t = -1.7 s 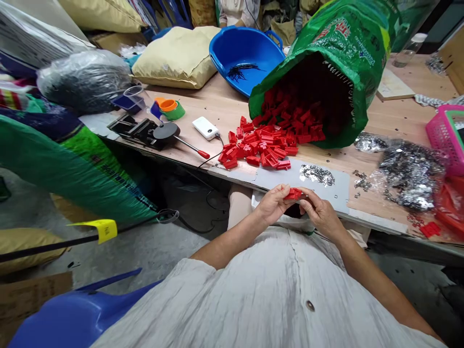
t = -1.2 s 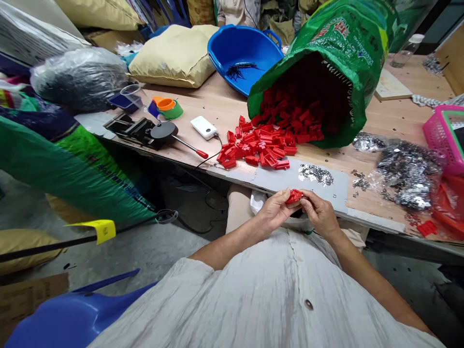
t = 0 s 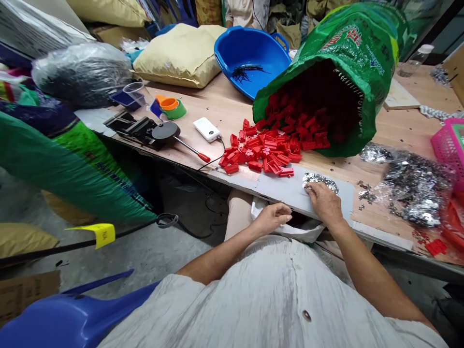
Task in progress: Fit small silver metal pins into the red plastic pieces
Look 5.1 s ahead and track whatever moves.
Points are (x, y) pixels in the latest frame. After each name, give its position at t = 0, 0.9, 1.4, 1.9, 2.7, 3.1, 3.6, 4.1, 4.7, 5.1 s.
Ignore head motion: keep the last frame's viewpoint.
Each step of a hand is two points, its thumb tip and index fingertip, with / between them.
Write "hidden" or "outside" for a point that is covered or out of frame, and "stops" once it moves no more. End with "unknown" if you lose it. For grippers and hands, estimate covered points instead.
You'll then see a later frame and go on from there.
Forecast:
red plastic piece: hidden (275, 173) (291, 190) (294, 204) (302, 205) (294, 202) (295, 202) (296, 203) (301, 208) (300, 211)
small yellow-handled screwdriver: hidden hidden hidden hidden hidden hidden hidden (379, 204) (321, 210) (322, 211)
left hand: (294, 216)/(292, 212) (284, 178)/(279, 178) (294, 197)/(291, 184) (293, 206)/(295, 201) (296, 207)/(302, 194) (294, 208)/(296, 193) (300, 209)/(293, 194) (306, 214)/(298, 197) (310, 217)/(308, 202) (309, 219)/(307, 203)
right hand: (309, 189)/(306, 187) (307, 193)/(308, 193) (311, 193)/(310, 194) (357, 201)/(353, 200) (361, 205)/(364, 208) (367, 204)/(365, 204) (365, 202)/(365, 203) (371, 202)/(370, 200) (313, 211)/(309, 210) (313, 211)/(306, 210)

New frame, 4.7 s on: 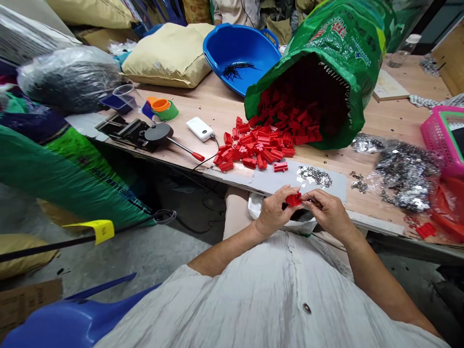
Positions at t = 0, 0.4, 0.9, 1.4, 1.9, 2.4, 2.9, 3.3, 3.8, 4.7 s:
red plastic piece: (294, 200) (293, 203) (296, 205) (297, 210) (292, 205) (283, 197) (287, 190) (292, 189) (291, 190) (293, 193)
small yellow-handled screwdriver: (313, 201) (314, 202) (316, 199) (314, 204) (313, 200) (312, 192) (310, 184) (313, 192) (315, 194) (311, 199)
left hand: (303, 207)/(300, 193) (301, 210)/(299, 194) (305, 212)/(304, 200) (306, 218)/(304, 203) (298, 214)/(288, 200) (291, 204)/(282, 192) (293, 197)/(289, 180) (298, 198)/(295, 182) (293, 192)/(293, 181) (294, 193)/(295, 182)
right hand: (305, 202)/(302, 202) (305, 202)/(299, 202) (303, 202)/(307, 203) (303, 209)/(307, 208) (302, 205)/(302, 202) (304, 183)/(306, 185) (304, 186)/(304, 185) (300, 195)/(305, 193) (303, 195)/(307, 195) (301, 203)/(299, 198)

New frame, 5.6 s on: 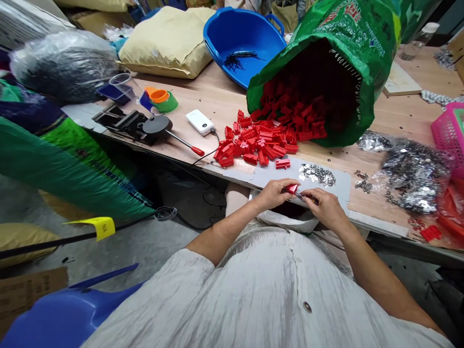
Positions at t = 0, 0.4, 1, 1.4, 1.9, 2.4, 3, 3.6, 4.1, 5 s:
red plastic piece: (292, 189) (292, 188) (291, 188) (291, 189) (296, 195) (295, 199) (283, 207) hidden hidden hidden
small yellow-handled screwdriver: (307, 196) (306, 196) (305, 195) (304, 196) hidden hidden hidden hidden hidden (334, 195)
left hand: (294, 196)/(301, 185) (294, 195)/(300, 186) (295, 197)/(300, 187) (295, 197)/(298, 188) (295, 188)/(290, 193) (292, 190)/(296, 193) (289, 203)/(283, 205) (293, 214)/(292, 209) (299, 213)/(299, 208) (282, 166)/(281, 161)
right hand: (304, 198)/(300, 195) (305, 198)/(300, 195) (304, 197)/(299, 197) (304, 196)/(298, 196) (306, 205)/(299, 189) (305, 204)/(298, 193) (328, 199)/(324, 194) (361, 181)/(359, 180) (346, 188)/(341, 187) (332, 197)/(332, 196)

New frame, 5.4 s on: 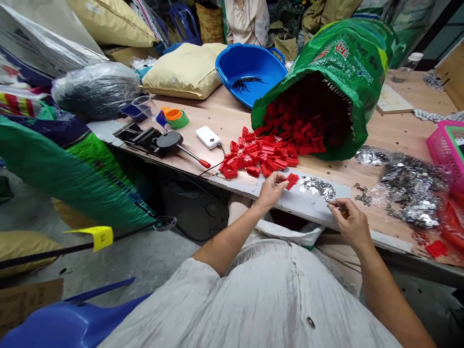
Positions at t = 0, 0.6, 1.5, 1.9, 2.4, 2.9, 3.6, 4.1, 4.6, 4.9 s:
red plastic piece: (291, 181) (296, 205) (300, 212) (301, 219) (303, 211) (302, 214) (300, 214) (300, 216) (293, 204) (293, 202)
small yellow-handled screwdriver: (336, 206) (319, 203) (321, 204) (317, 206) (322, 207) (319, 210) (320, 211) (318, 212) (342, 198) hidden
left hand: (287, 182)/(286, 181) (294, 198)/(297, 199) (299, 204)/(299, 204) (303, 210)/(302, 209) (311, 220)/(310, 206) (308, 221)/(307, 211) (305, 223)/(304, 211) (303, 223)/(302, 214) (295, 210)/(294, 200) (294, 208)/(294, 194)
right hand: (330, 206)/(331, 205) (315, 204)/(312, 203) (312, 205)/(310, 204) (306, 212)/(313, 212) (309, 208)/(317, 209) (308, 215)/(308, 209) (307, 217)/(308, 209) (308, 221)/(306, 212) (334, 198)/(331, 197) (330, 195)/(328, 195)

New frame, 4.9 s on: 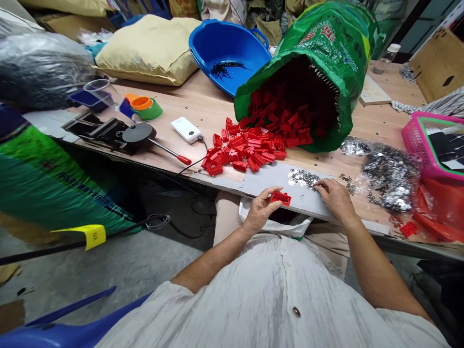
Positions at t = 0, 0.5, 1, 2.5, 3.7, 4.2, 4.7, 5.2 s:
left hand: (283, 203)/(282, 189) (285, 203)/(283, 187) (287, 204)/(283, 192) (294, 207)/(289, 194) (292, 206)/(291, 190) (291, 206)/(291, 191) (290, 204)/(289, 193) (287, 201)/(288, 191)
right hand: (317, 187)/(315, 187) (319, 186)/(319, 186) (317, 185)/(315, 186) (293, 200)/(294, 195) (297, 211)/(288, 212) (295, 213)/(286, 213) (294, 214)/(282, 215) (296, 214)/(285, 212)

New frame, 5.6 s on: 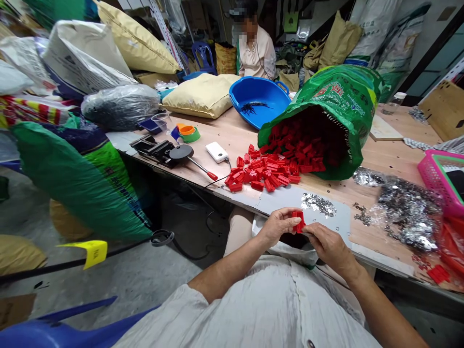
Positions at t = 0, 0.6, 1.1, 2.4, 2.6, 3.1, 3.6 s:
left hand: (302, 220)/(302, 212) (307, 233)/(300, 218) (302, 225)/(306, 214) (304, 225)/(303, 216) (302, 215)/(297, 219) (300, 218)/(299, 224) (299, 219)/(299, 224)
right hand: (309, 235)/(301, 232) (311, 227)/(311, 222) (311, 228)/(306, 225) (313, 230)/(307, 225) (313, 234)/(307, 217) (311, 234)/(305, 224) (310, 233)/(304, 225)

